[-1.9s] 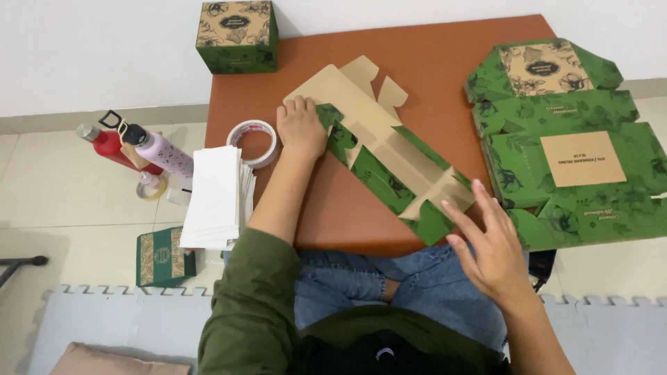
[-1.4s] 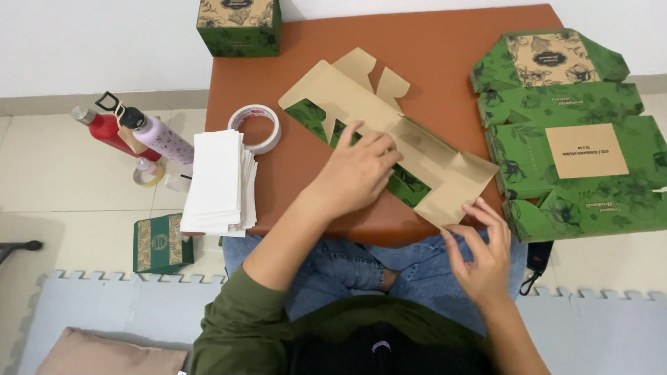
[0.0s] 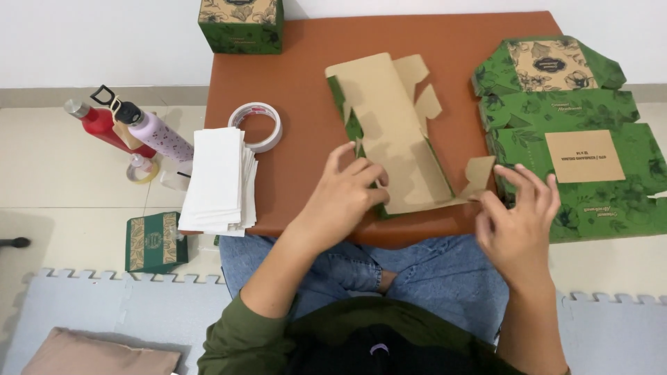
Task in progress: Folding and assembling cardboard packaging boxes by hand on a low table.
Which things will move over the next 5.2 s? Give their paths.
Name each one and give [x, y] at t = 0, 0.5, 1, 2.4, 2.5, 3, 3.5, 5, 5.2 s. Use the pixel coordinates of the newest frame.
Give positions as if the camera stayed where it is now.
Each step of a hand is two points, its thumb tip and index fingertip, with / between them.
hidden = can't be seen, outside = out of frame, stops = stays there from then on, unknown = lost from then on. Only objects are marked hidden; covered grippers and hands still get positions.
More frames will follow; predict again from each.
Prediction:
green and tan floral cardboard box: [392, 144] [385, 140] [388, 145] [383, 147] [380, 147] [383, 149] [383, 142] [376, 154] [380, 153]
left hand: [375, 199]/[379, 203] [370, 242]/[365, 222] [356, 227]/[352, 229] [352, 198]/[353, 201] [353, 198]/[352, 202] [355, 200]/[356, 203] [364, 210]/[364, 206] [363, 199]/[360, 196] [375, 204]/[375, 203]
right hand: [489, 213]/[479, 196] [372, 233]/[365, 226] [395, 193]/[387, 193] [428, 188]/[411, 190] [412, 188]/[400, 190] [393, 188]/[375, 185] [393, 195]/[374, 198] [396, 220]/[404, 227] [391, 219]/[397, 223]

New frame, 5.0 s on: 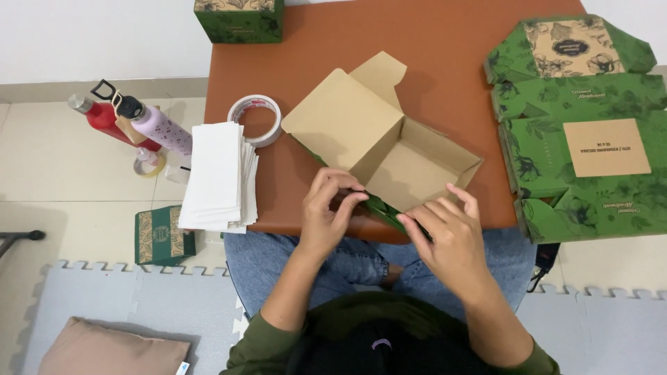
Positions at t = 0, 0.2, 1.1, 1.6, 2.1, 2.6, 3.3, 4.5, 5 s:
green and tan floral cardboard box: [381, 146] [385, 144] [390, 122] [390, 122] [390, 122] [390, 122] [390, 122] [390, 122] [396, 136]
white paper sheet: [215, 168] [215, 168] [215, 168] [209, 171] [200, 170] [224, 191] [395, 149] [392, 175] [392, 175]
left hand: [367, 194]/[364, 191] [379, 198]/[379, 198] [334, 204]/[330, 187] [183, 219]/[192, 193] [181, 217]/[194, 190] [241, 183]/[233, 175] [359, 138]/[374, 128] [362, 106]/[351, 68] [330, 131]/[333, 111]
right hand: [401, 214]/[409, 221] [395, 213]/[402, 218] [387, 202]/[387, 185] [228, 210]/[219, 203] [220, 197]/[219, 198] [255, 185]/[251, 172] [416, 131]/[417, 143] [468, 76]/[492, 19] [474, 127]/[478, 87]

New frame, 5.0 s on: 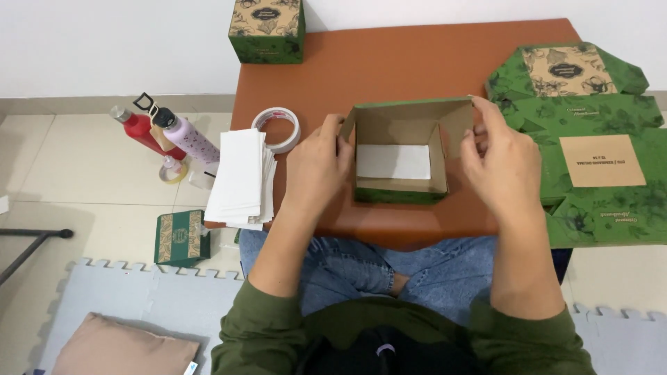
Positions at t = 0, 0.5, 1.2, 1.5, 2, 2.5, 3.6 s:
green and tan floral cardboard box: [400, 149] [396, 159] [397, 157] [397, 159] [395, 161] [374, 114] [338, 57]
left hand: [340, 140]/[344, 122] [348, 177]/[336, 132] [357, 186]/[361, 168] [355, 185]/[356, 175] [358, 192]/[354, 188] [337, 137]/[336, 136] [317, 107]/[303, 69]
right hand: [471, 139]/[474, 103] [441, 184]/[437, 140] [442, 183]/[443, 170] [439, 187]/[439, 182] [436, 194]/[436, 190] [414, 142]/[407, 139] [373, 72]/[365, 71]

